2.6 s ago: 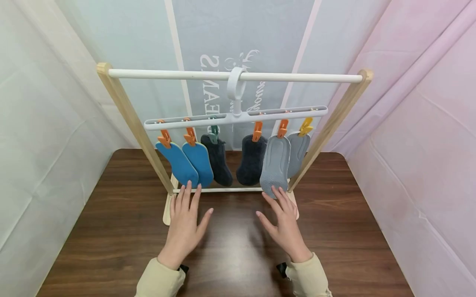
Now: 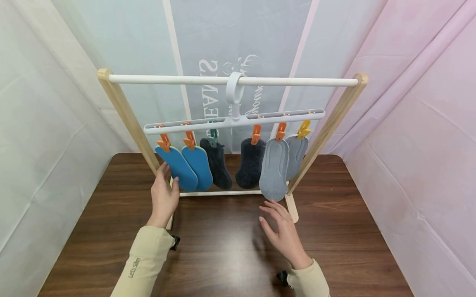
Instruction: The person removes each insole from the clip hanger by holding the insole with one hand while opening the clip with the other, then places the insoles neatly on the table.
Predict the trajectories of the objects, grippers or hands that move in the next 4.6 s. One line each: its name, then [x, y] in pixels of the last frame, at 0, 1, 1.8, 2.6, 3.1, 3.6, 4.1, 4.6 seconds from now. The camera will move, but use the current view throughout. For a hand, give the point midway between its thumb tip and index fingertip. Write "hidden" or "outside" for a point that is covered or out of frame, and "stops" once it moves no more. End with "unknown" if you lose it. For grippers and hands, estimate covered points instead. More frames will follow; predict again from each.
blue insole: [178, 168] [179, 174] [180, 176] [182, 179] [182, 181] [181, 181] [179, 183] [180, 188]
left hand: [173, 170] [174, 177] [176, 181] [177, 182] [176, 183] [175, 184] stops
right hand: [264, 216] [245, 206] [228, 194] [218, 180] [207, 173] [189, 165] [178, 160] [170, 153]

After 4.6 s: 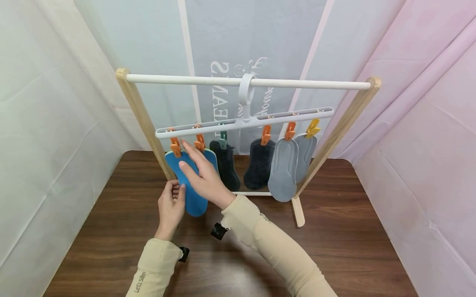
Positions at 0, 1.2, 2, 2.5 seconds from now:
left hand: [184, 185] [184, 187] [184, 190] [186, 197]
right hand: [182, 151] [171, 143] [172, 141] [175, 140]

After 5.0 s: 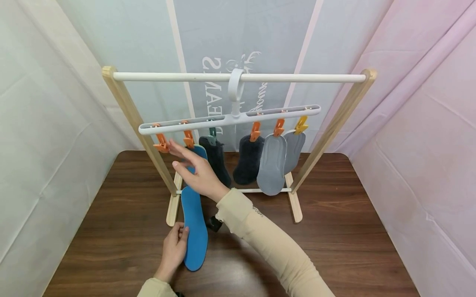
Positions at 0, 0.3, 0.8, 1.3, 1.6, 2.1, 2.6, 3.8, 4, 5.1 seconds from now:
blue insole: [194, 228] [199, 232] [202, 236] [204, 238] stops
blue insole: [199, 154] [199, 154] [199, 154] [199, 154] [199, 154] [199, 154] [199, 154] [199, 154] [199, 154] [202, 171]
left hand: [190, 229] [194, 232] [197, 235] [198, 236] [197, 237] [199, 237] [201, 231] [192, 181] [192, 177] [195, 174]
right hand: [173, 152] [178, 156] [190, 160] [197, 159] [199, 157] [203, 151] [204, 149] stops

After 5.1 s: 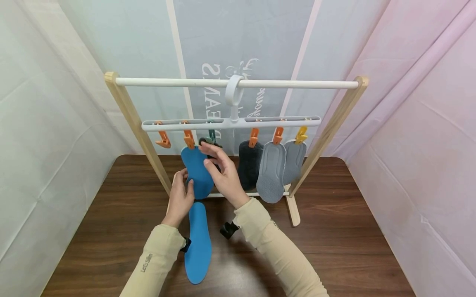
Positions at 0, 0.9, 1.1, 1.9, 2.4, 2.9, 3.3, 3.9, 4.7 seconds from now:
blue insole: [198, 173] [196, 182] [195, 182] [194, 184] [194, 184] [195, 184] [194, 186] [192, 192] [188, 201]
left hand: [191, 175] [191, 184] [190, 184] [190, 185] [191, 185] [191, 187] [191, 191] [187, 197] [183, 205]
right hand: [205, 152] [199, 150] [195, 147] [190, 141] [187, 141] [187, 140] [187, 140] [188, 140] [184, 139]

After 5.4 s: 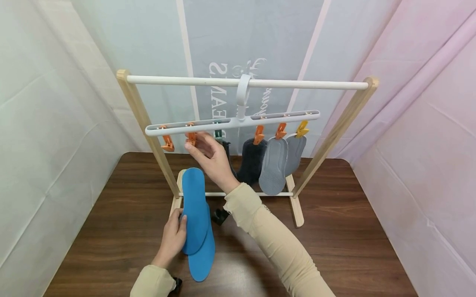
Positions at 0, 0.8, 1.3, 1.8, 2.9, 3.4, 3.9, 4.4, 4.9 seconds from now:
blue insole: [195, 210] [196, 225] [198, 236] [200, 238] [202, 240] stops
left hand: [188, 216] [189, 227] [191, 235] [192, 238] [195, 243] [196, 243] [198, 232] [203, 199] [203, 184]
right hand: [191, 139] [193, 145] [195, 144] [199, 147] [213, 149] [220, 148] [225, 146] stops

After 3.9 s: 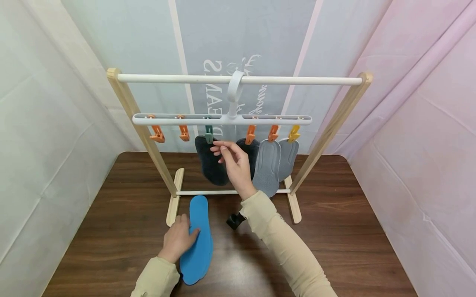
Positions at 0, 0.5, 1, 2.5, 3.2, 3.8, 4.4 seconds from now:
left hand: [195, 231] [200, 198] [199, 183] [208, 169] [207, 176] stops
right hand: [220, 144] [222, 145] [223, 146] [225, 144] [221, 138] [213, 133] [211, 133]

